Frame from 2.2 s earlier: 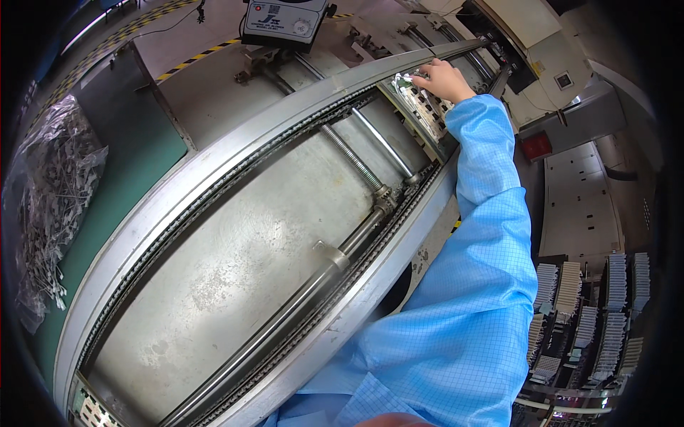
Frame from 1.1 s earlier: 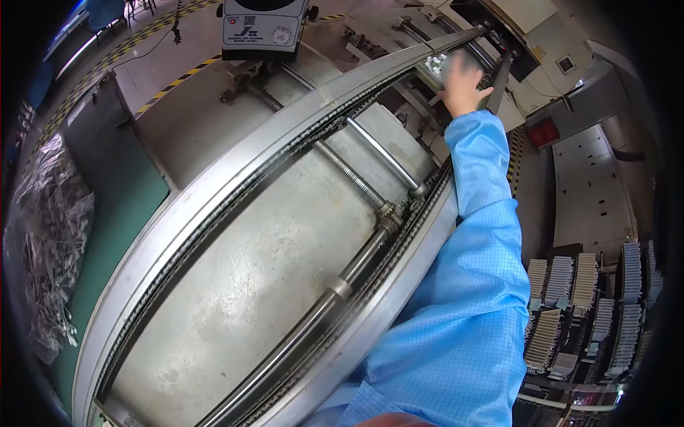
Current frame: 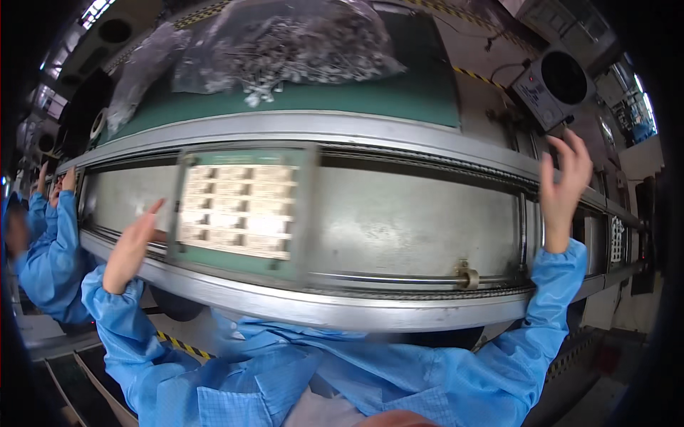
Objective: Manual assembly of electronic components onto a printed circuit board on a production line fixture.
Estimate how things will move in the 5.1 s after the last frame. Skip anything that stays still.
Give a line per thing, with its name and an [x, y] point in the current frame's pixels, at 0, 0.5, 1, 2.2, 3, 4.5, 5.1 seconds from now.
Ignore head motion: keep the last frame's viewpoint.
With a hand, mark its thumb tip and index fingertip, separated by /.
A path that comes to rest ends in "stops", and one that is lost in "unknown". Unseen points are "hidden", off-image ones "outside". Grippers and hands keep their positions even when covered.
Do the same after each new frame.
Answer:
green fixture with circuit board panel: [239, 211] [257, 205] stops
grey wire with white connectors: hidden hidden hidden [204, 121] hidden [211, 136] [205, 141]
grey wire with white connectors: hidden hidden hidden hidden hidden [285, 118] [272, 133]
left hand: [153, 219]/[161, 204] [267, 98]/[272, 84] [257, 90]/[261, 85] [212, 103]/[221, 101] [216, 160]/[218, 152] [213, 170]/[218, 163] [249, 82]/[250, 80]
right hand: [550, 155]/[554, 139] [286, 90]/[283, 82] [311, 30]/[312, 32] [260, 166]/[261, 161] [274, 85]/[288, 76] [330, 134]/[329, 124] [309, 161]/[306, 152]

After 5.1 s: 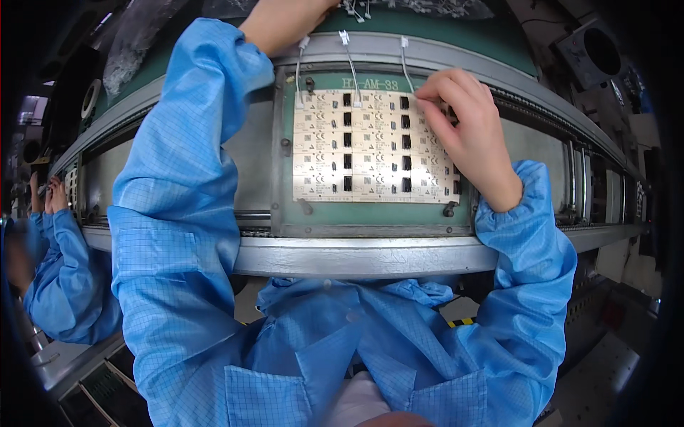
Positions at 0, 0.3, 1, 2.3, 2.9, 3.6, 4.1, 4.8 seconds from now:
grey wire with white connectors: hidden hidden [299, 79] [303, 99] stops
grey wire with white connectors: hidden hidden hidden hidden [276, 90] [296, 105] [297, 103] [304, 121]
left hand: [322, 13]/[321, 11] outside [296, 122]/[297, 115] outside [286, 117]/[283, 112] [291, 141]/[292, 138] [293, 147]/[294, 141] [294, 22]/[299, 15]
right hand: [429, 102]/[427, 92] [428, 110]/[428, 103] [375, 12]/[365, 0] [370, 123]/[369, 116] [384, 125]/[379, 115] outside outside outside

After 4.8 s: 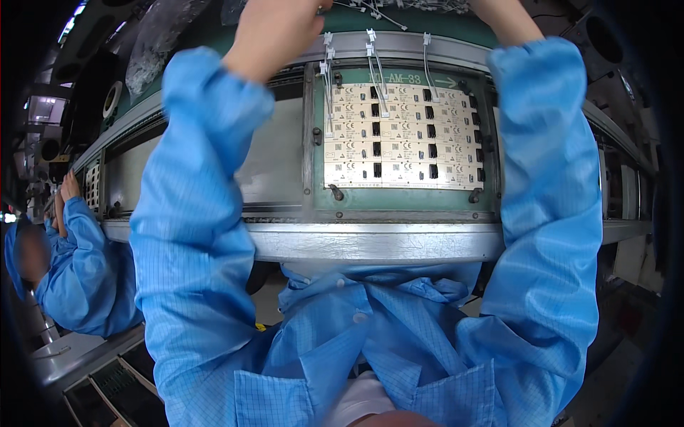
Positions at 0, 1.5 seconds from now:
left hand: [314, 21]/[317, 15] [270, 96]/[283, 79]
right hand: outside [454, 112]/[451, 108]

